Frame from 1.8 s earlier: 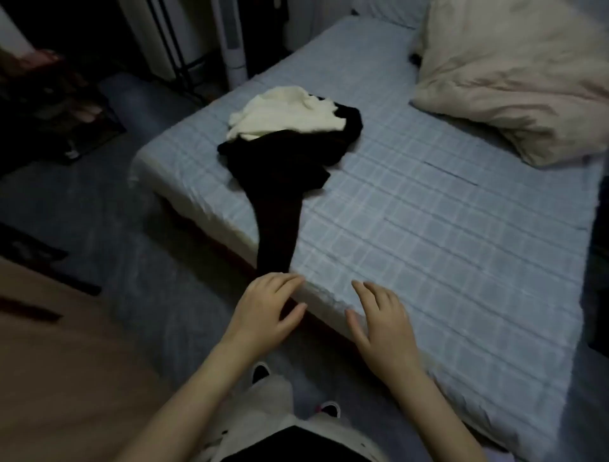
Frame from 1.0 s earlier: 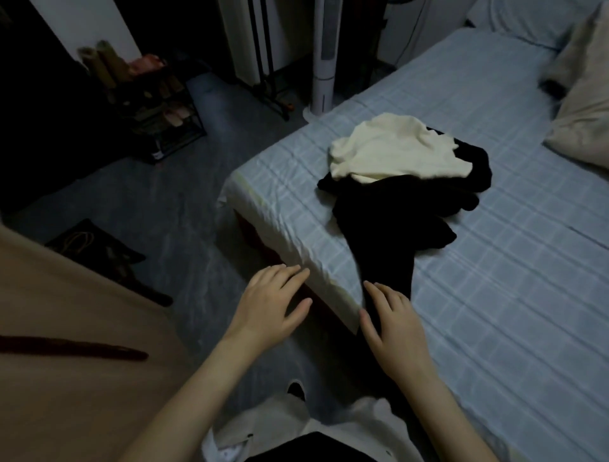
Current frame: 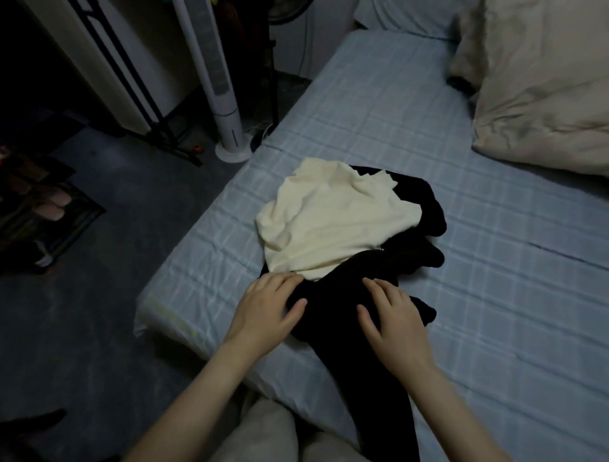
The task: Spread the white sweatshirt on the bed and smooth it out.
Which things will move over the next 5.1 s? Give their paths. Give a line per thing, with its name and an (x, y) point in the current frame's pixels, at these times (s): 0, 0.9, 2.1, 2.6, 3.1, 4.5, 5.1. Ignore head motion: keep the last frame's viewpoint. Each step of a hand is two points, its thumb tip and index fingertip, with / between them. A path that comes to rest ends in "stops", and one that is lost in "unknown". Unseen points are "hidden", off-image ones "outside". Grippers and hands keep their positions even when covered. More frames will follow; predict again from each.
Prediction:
white sweatshirt: (330, 215) (330, 212) (355, 304) (405, 452) outside outside outside
left hand: (304, 297)/(301, 276) (311, 231)/(302, 219) (336, 250)/(335, 214) (408, 384)/(427, 338) outside outside outside/(608, 407)
right hand: (361, 305)/(366, 282) (342, 240)/(360, 230) (429, 280)/(454, 257) outside outside outside outside

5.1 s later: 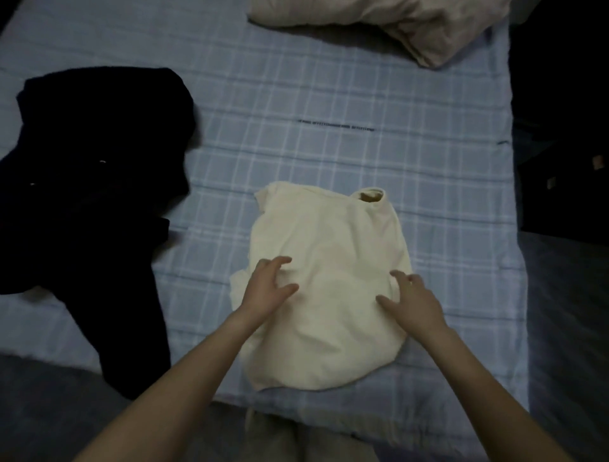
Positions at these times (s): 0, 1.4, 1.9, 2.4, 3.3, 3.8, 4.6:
white sweatshirt: (325, 286) (369, 270) (362, 279) (375, 268) (385, 267) (355, 282) (344, 263)
left hand: (297, 289)/(293, 263) (380, 198)/(382, 173) (380, 240)/(379, 218) (402, 199)/(400, 177) (400, 204)/(397, 194) (365, 228)/(368, 213) (282, 220)/(283, 208)
right hand: (378, 296)/(392, 274) (440, 228)/(447, 200) (429, 289)/(441, 269) (427, 223)/(439, 204) (415, 235)/(418, 215) (377, 255)/(385, 234) (347, 199)/(339, 177)

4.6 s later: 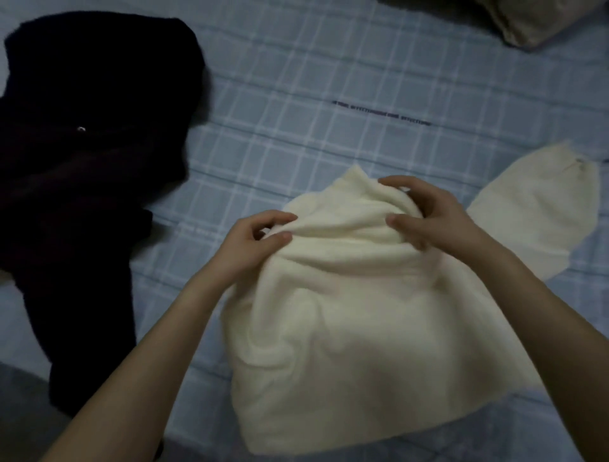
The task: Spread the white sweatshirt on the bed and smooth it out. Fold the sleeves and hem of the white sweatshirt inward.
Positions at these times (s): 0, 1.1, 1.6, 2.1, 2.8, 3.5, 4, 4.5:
white sweatshirt: (371, 314) (358, 238) (361, 238) (371, 244) (356, 269) (333, 295) (331, 315) (321, 334)
left hand: (291, 237)/(294, 220) (218, 167)/(205, 142) (335, 263)/(331, 235) (291, 290)/(287, 264) (269, 360)/(269, 310) (241, 378)/(240, 323) (229, 367)/(241, 341) (173, 431)/(204, 353)
right hand: (389, 219)/(381, 186) (424, 81)/(420, 52) (362, 249)/(363, 224) (362, 296)/(365, 269) (301, 399)/(319, 377) (292, 431)/(300, 407) outside/(279, 445) outside/(281, 455)

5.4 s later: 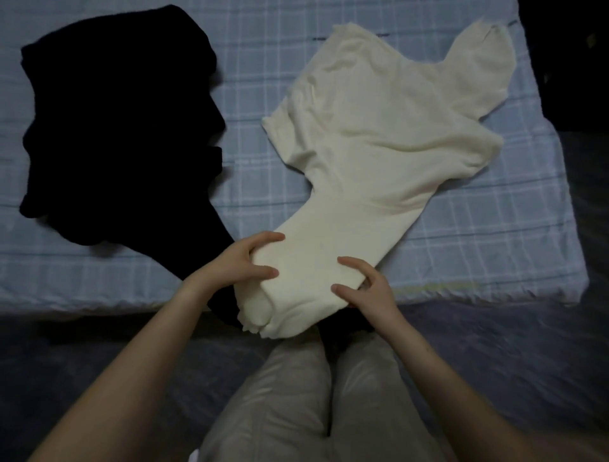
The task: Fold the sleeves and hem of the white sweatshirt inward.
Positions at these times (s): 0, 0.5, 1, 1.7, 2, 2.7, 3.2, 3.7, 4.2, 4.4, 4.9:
white sweatshirt: (373, 148) (375, 146) (388, 136) (410, 119) (407, 120) (412, 125) (441, 126) (437, 136) (449, 138) (440, 143) (462, 124)
left hand: (276, 271)/(283, 238) (277, 293)/(277, 261) (384, 218)/(382, 198) (388, 178)/(393, 171) (385, 179)/(389, 173) (436, 193)/(414, 177) (439, 184)/(422, 172) (459, 219)/(437, 206) (498, 251)/(462, 223) (494, 260)/(465, 230) (476, 208)/(463, 200)
right hand: (336, 291)/(339, 268) (332, 316)/(336, 288) (428, 227)/(436, 208) (462, 162)/(461, 134) (459, 144)/(476, 123) (472, 145)/(477, 124) (495, 140)/(488, 134) (510, 178)/(497, 162) (543, 206)/(534, 189) (534, 214)/(530, 195) (538, 153)/(535, 147)

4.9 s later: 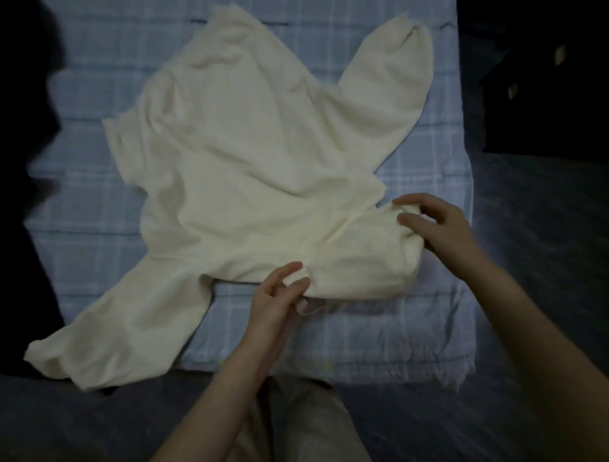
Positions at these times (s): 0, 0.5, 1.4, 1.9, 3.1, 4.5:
white sweatshirt: (262, 176) (230, 159) (233, 162) (219, 173) (138, 229) (172, 160)
left hand: (312, 282)/(305, 266) (230, 214)/(216, 193) (246, 215)/(248, 199) (135, 292)/(126, 265) (41, 385)/(61, 328) (151, 208)/(166, 159)
right hand: (398, 218)/(395, 208) (319, 150)/(319, 129) (296, 191)/(298, 176) (184, 309)/(203, 274) (97, 417)/(104, 388) (214, 244)/(230, 220)

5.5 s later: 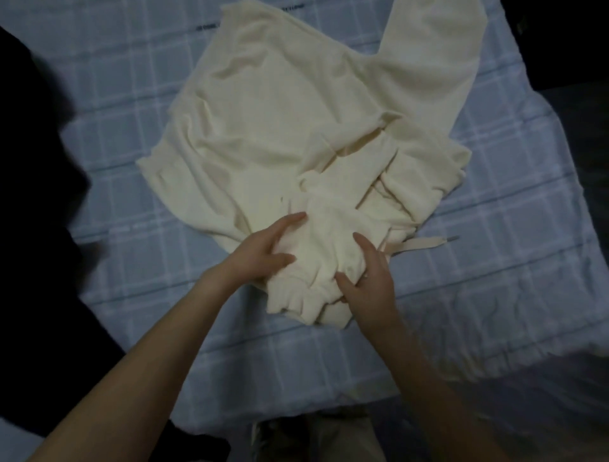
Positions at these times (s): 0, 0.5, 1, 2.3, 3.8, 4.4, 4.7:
white sweatshirt: (309, 152) (311, 153) (308, 148) (334, 122) (339, 105) (308, 131) (305, 145)
left hand: (295, 259)/(303, 214) (303, 204)/(308, 190) (327, 186)/(329, 155) (394, 47)/(398, 41) (372, 49)/(389, 17) (348, 98)/(357, 40) (349, 128)/(344, 102)
right hand: (336, 273)/(354, 236) (363, 232)/(361, 212) (376, 199)/(392, 173) (488, 105)/(491, 84) (456, 114)/(472, 67) (445, 118)/(463, 81) (411, 172)/(438, 135)

